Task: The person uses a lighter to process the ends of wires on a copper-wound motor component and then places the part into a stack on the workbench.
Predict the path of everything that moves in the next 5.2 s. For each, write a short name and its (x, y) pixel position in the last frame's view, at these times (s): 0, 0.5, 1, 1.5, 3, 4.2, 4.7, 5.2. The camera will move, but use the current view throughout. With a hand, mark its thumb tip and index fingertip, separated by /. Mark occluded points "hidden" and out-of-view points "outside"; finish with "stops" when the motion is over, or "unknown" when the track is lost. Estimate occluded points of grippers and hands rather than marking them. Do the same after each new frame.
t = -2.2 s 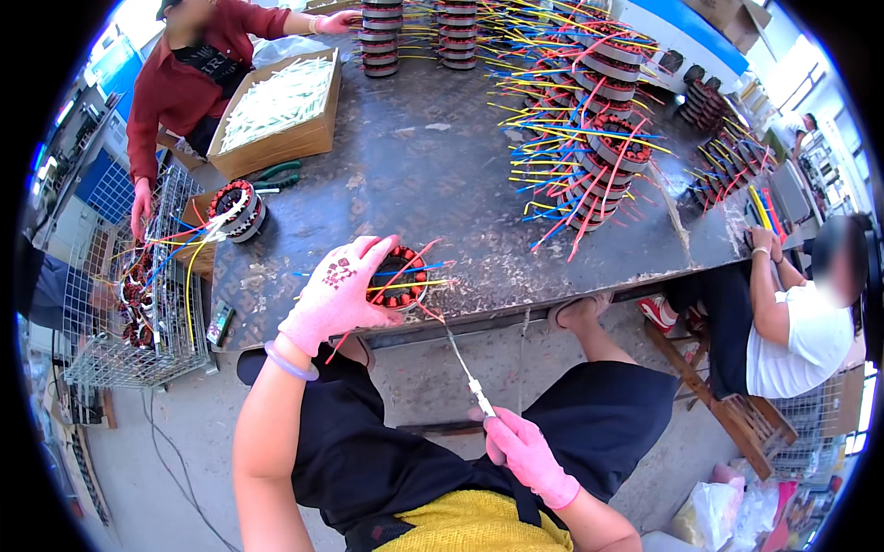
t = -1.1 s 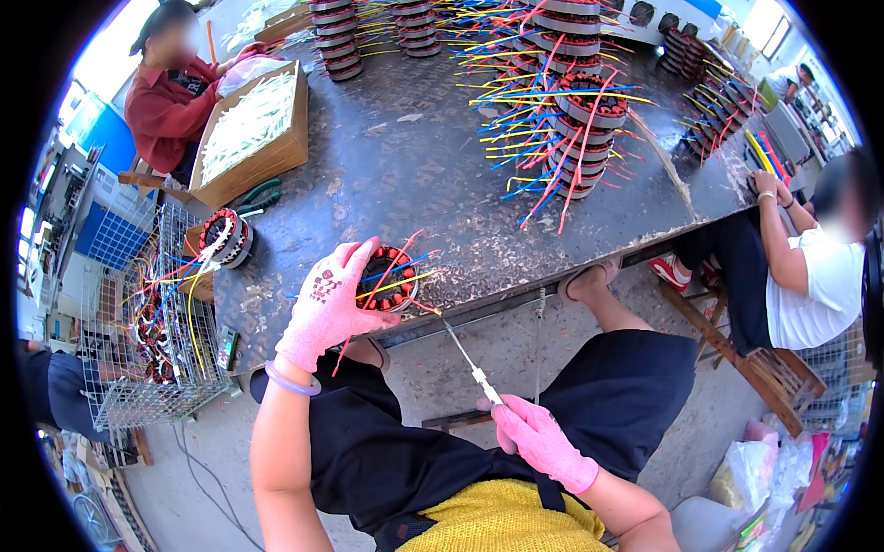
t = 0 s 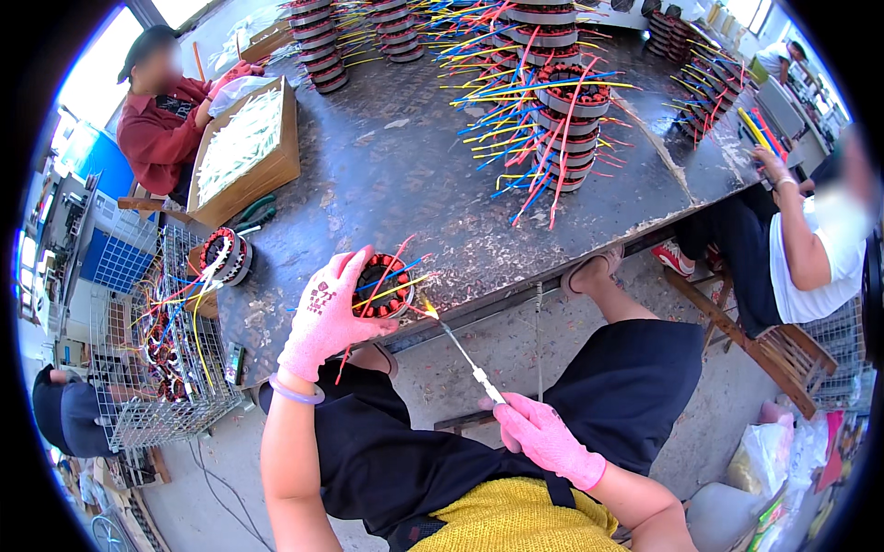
copper-wound motor stator with colored wires: (380, 287) (379, 286) (380, 286) (380, 286) (380, 289) (355, 287) (365, 286) (369, 291)
white-handled gas torch lighter: (482, 378) (483, 378) (481, 378) (481, 378) (496, 369) (530, 345) (529, 347) (505, 369)
left hand: (389, 326)/(368, 248) (387, 326)/(367, 248) (388, 325)/(368, 248) (387, 326)/(368, 248) (390, 329)/(374, 243) (297, 300)/(380, 249) (312, 285)/(382, 246) (387, 328)/(362, 252)
right hand: (499, 410)/(481, 407) (499, 408)/(482, 411) (499, 410)/(482, 410) (498, 410)/(481, 410) (512, 402)/(491, 395) (546, 379)/(525, 378) (546, 381)/(526, 380) (522, 402)/(503, 396)

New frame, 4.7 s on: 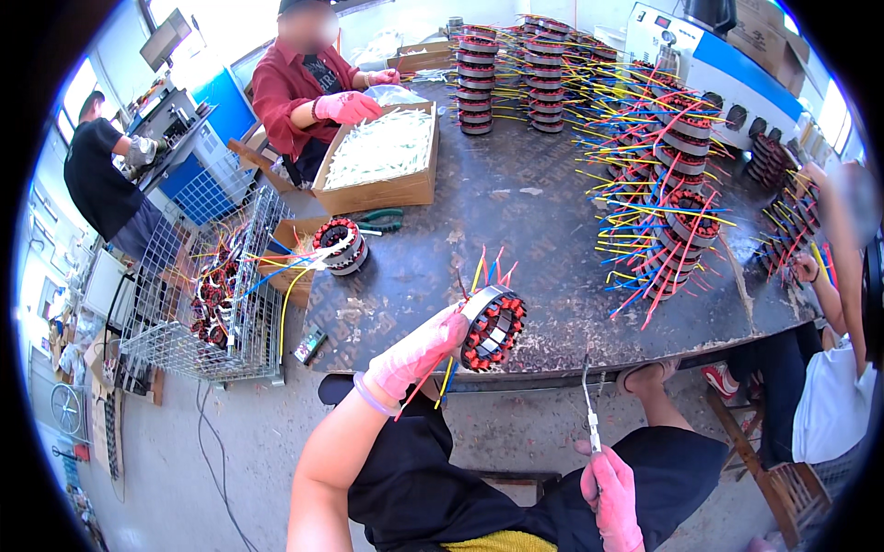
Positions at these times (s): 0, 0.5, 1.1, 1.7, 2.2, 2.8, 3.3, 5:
white-handled gas torch lighter: (593, 422) (564, 436) (547, 432) (559, 430) (556, 433) (542, 433) stops
left hand: (458, 313)/(507, 299) (480, 369)/(484, 297) (471, 374)/(495, 304) (506, 360)/(494, 301) (513, 341)/(494, 307) (469, 373)/(493, 306) (469, 372)/(492, 306) unknown
right hand: (598, 454)/(578, 450) (569, 467)/(553, 459) (554, 465)/(536, 458) (565, 461)/(547, 457) (561, 464)/(544, 457) (547, 463)/(530, 457) stops

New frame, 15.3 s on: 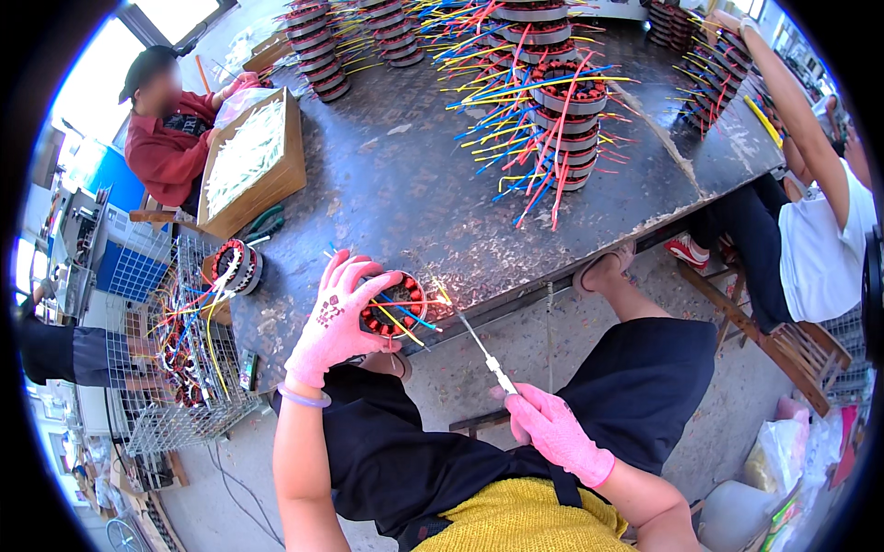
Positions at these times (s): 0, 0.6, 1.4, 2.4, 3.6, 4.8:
copper-wound motor stator with colored wires: (391, 305) (392, 305) (392, 305) (392, 306) (391, 304) (355, 189)
white-handled gas torch lighter: (495, 367) (492, 368) (493, 367) (491, 365) (492, 364) (592, 339)
left hand: (388, 347)/(398, 277) (389, 347)/(397, 277) (389, 349)/(398, 277) (390, 347)/(398, 277) (391, 347)/(397, 276) (355, 185)/(327, 148)
right hand: (511, 400)/(493, 396) (510, 399)/(492, 397) (509, 399)/(491, 397) (508, 397)/(490, 397) (508, 397)/(491, 395) (601, 373)/(597, 398)

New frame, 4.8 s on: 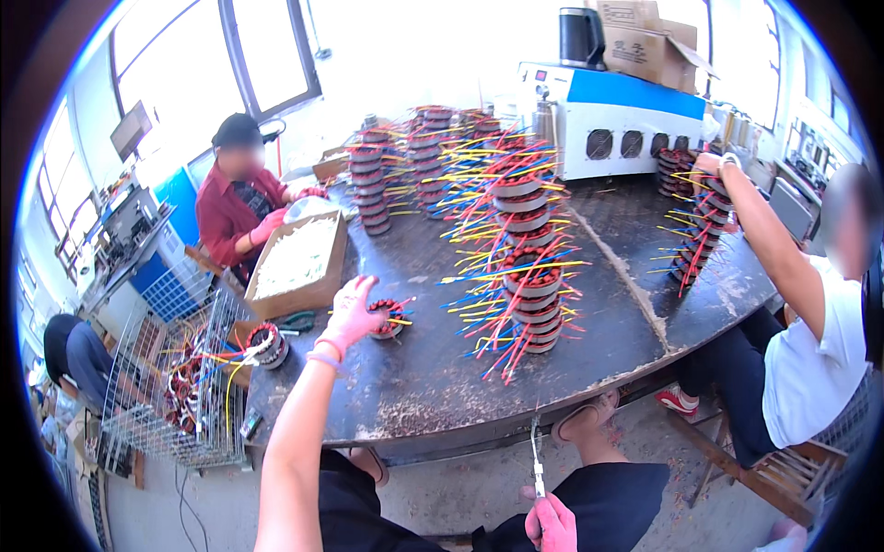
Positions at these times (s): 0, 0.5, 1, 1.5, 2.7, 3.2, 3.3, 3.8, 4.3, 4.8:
copper-wound motor stator with colored wires: (532, 268) (540, 279) (541, 268) (387, 394) (378, 402) stops
white-handled gas torch lighter: (539, 472) (581, 470) (578, 472) (517, 479) (450, 489) stops
left hand: (387, 315)/(374, 279) (559, 297)/(527, 238) (557, 281)/(530, 226) (403, 426)/(386, 361) (384, 432)/(380, 375) stops
right hand: (541, 499)/(533, 519) (579, 494)/(565, 518) (578, 498)/(566, 523) (518, 510)/(506, 502) (456, 515)/(448, 512) (455, 515)/(446, 511) stops

